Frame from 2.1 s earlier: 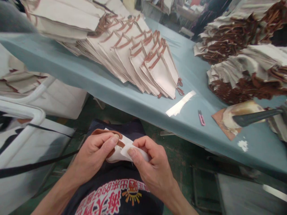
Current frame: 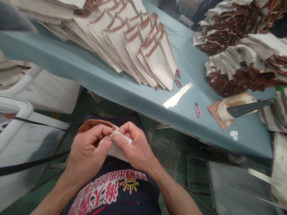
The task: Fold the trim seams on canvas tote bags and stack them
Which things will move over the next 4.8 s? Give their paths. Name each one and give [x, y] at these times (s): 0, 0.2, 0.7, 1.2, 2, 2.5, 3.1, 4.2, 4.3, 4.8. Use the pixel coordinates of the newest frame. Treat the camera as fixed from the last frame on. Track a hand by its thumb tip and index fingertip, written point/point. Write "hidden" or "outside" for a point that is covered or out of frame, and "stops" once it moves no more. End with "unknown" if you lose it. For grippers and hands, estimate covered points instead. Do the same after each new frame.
cream canvas tote bag with brown trim: [112, 143] [108, 138] [109, 137] [110, 138] [107, 142] [108, 172] [114, 163] [115, 165] stops
white fabric strip: [122, 137] [122, 138] [119, 145] [115, 152] [105, 155] [106, 183] [113, 173] [116, 167] stops
left hand: [110, 135]/[112, 141] [108, 137]/[115, 142] [109, 138]/[116, 143] [112, 141]/[110, 143] [97, 141]/[100, 144] [102, 150]/[101, 157] [109, 140]/[111, 149] [118, 144]/[111, 151] [117, 145]/[111, 151] [119, 140]/[107, 150]
right hand: [109, 136]/[120, 139] [110, 136]/[121, 140] [111, 134]/[121, 142] [105, 142]/[117, 146] [100, 163]/[105, 167] [108, 149]/[99, 150] [119, 134]/[120, 142] [120, 142]/[122, 141] [117, 145]/[121, 142] [118, 145]/[123, 142]

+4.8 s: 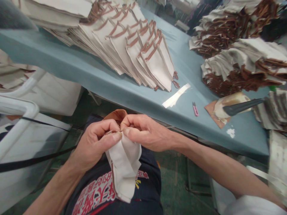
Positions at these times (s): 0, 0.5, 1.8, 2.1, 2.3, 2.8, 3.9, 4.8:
cream canvas tote bag with brown trim: [123, 156] [123, 158] [119, 154] [119, 154] [120, 156] [120, 157] [129, 153] [110, 138]
white fabric strip: [122, 158] [126, 159] [123, 155] [123, 156] [124, 158] [124, 160] [132, 152] hidden
right hand: [123, 138]/[127, 136] [123, 140]/[129, 137] [121, 137]/[122, 139] [116, 145]/[122, 144] [117, 142]/[122, 143] [127, 140]/[125, 146] [122, 126]/[130, 140] [123, 156]/[129, 166]

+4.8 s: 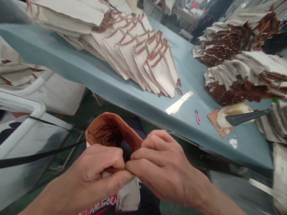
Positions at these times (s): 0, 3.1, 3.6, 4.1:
cream canvas tote bag with brown trim: [70, 10] [66, 4] outside [102, 30]
left hand: [123, 161]/[108, 178] [91, 14]/[84, 6] outside [98, 45]/[95, 50]

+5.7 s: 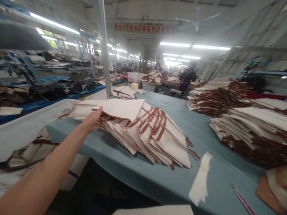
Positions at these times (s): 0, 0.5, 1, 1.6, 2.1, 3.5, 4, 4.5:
left hand: [108, 107]/[105, 109] [108, 142]/[112, 152] outside outside outside unknown

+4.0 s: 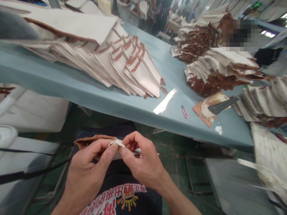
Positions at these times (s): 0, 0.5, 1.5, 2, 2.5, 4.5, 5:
cream canvas tote bag with brown trim: [112, 149] [115, 153] [114, 155] [118, 149] [122, 144] [143, 136] [143, 131]
left hand: [128, 141]/[123, 146] [120, 149]/[118, 157] [118, 148]/[118, 165] unknown
right hand: [121, 148]/[124, 150] [125, 152]/[125, 157] [122, 155]/[128, 164] unknown

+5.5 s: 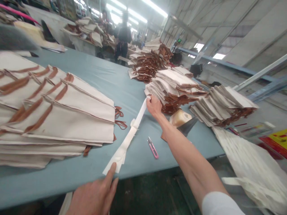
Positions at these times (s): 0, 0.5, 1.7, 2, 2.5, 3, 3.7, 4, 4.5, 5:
white fabric strip: [142, 112] [145, 98] hidden hidden hidden hidden hidden hidden hidden hidden
right hand: [145, 99]/[148, 99] [152, 83]/[155, 84] unknown

